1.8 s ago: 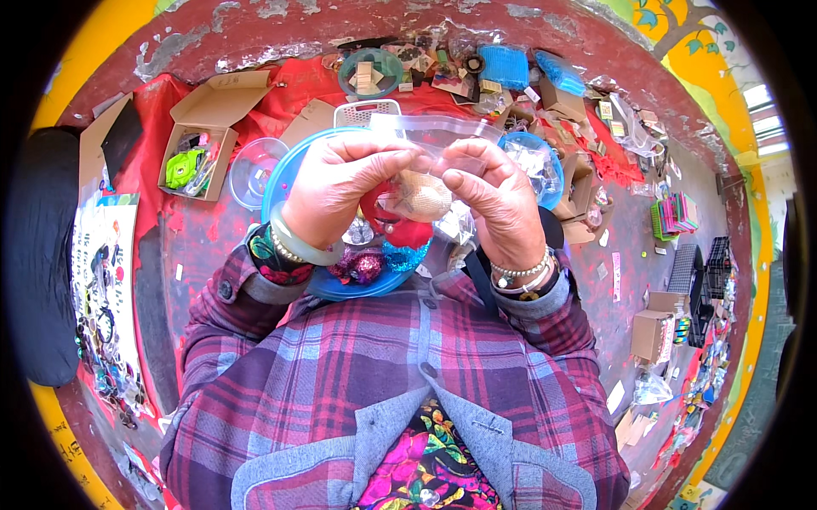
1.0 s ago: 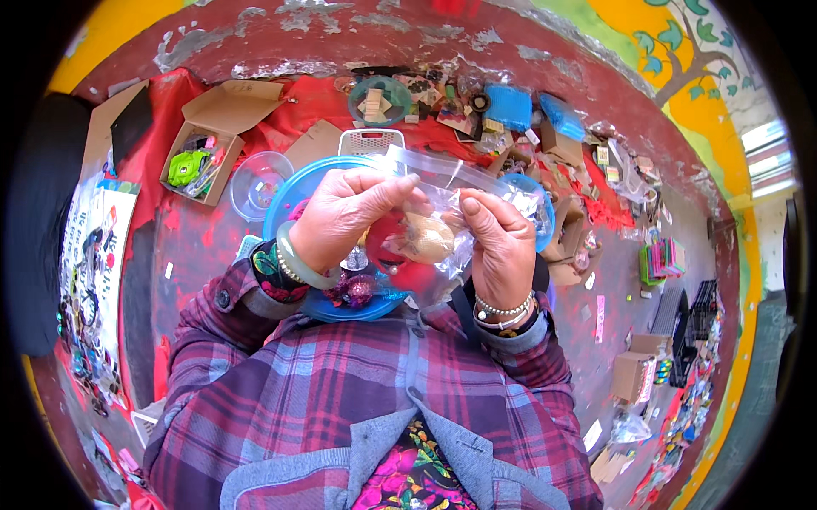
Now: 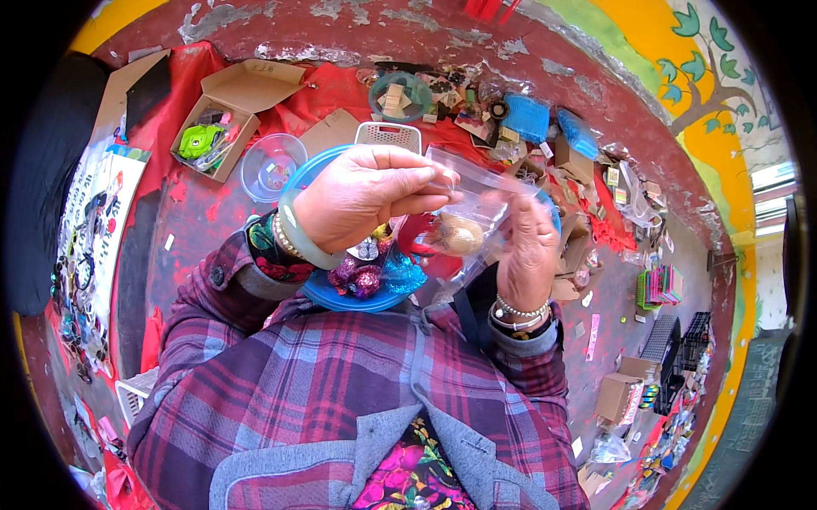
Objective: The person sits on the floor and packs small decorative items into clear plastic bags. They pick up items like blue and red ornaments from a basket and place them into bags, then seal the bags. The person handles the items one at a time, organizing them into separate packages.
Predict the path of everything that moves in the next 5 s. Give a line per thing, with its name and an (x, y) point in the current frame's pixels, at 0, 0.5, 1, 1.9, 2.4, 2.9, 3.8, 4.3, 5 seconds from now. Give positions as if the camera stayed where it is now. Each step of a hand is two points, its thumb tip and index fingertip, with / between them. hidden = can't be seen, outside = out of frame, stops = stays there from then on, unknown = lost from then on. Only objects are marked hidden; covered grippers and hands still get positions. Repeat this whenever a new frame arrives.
clear plastic bag with gold and red ornament: (456, 229) (454, 250) (469, 249) (496, 221) (497, 228) (497, 229) (497, 230) (493, 226) (489, 244)
left hand: (419, 168)/(444, 171) (465, 211)/(489, 195) (475, 233)/(500, 212) (430, 177)/(461, 176) (429, 177)/(467, 178) unknown
right hand: (524, 201)/(504, 190) (486, 215)/(496, 190) (499, 229)/(513, 212) (610, 343)/(607, 341) (560, 398)/(560, 400) (570, 389)/(568, 391) (555, 264)/(561, 220) (547, 216)/(541, 200) (539, 235)/(535, 219)

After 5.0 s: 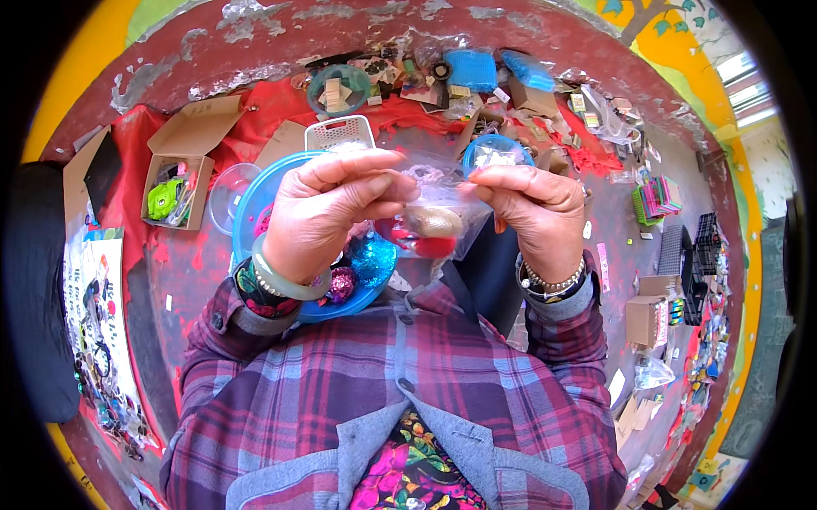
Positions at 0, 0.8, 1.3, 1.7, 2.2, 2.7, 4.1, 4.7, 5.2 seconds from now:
clear plastic bag with gold and red ornament: (431, 217) (431, 223) (425, 218) (423, 216) (425, 205) (414, 212) (418, 187) (546, 162) (508, 131)
left hand: (373, 178)/(394, 153) (363, 177)/(383, 172) (365, 179)/(379, 170) (378, 184)/(386, 134) (371, 183)/(381, 143) (402, 205)/(402, 168) (327, 152)/(357, 139) (232, 173)/(253, 170) (247, 172)/(266, 173)
right hand: (487, 190)/(476, 174) (498, 197)/(482, 197) (489, 186)/(475, 194) (487, 184)/(475, 193) (508, 160)/(513, 120) (438, 215)/(449, 210) (440, 228)/(427, 209) (554, 172)/(557, 171) (527, 133)/(520, 129)

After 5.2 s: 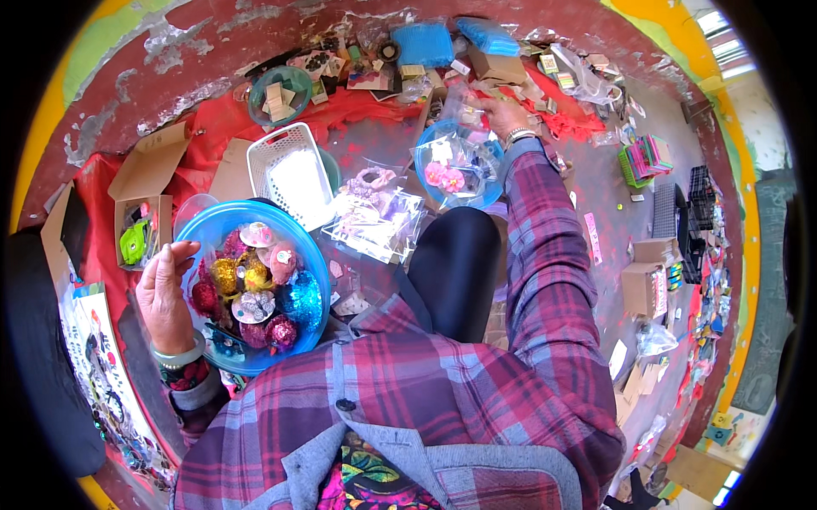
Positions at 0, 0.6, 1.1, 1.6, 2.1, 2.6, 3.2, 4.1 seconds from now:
clear plastic bag with gold and red ornament: (467, 112) (471, 127) (474, 132) (486, 137) (479, 142) (448, 163) stops
blue plastic basin of sequined ornaments: (250, 287) (250, 287) (250, 287) (250, 287) (250, 287) (250, 287) (265, 278) (566, 194)
clear bags with pink flower ornaments: (451, 168) (451, 168) (451, 168) (462, 156) (451, 162) stops
left hand: (163, 253)/(183, 245) (166, 251)/(185, 243) (166, 247)/(185, 238) (165, 252)/(185, 241) (153, 262)/(176, 260) (127, 301)/(153, 316) (200, 287)/(203, 266) (205, 244)/(226, 270)
right hand: (488, 113)/(480, 108) (490, 125)/(489, 124) (460, 147)/(470, 145) (487, 139)/(482, 141) (498, 144)/(494, 147) (423, 226)/(425, 217) (339, 249)/(332, 243) (602, 257)/(596, 241)

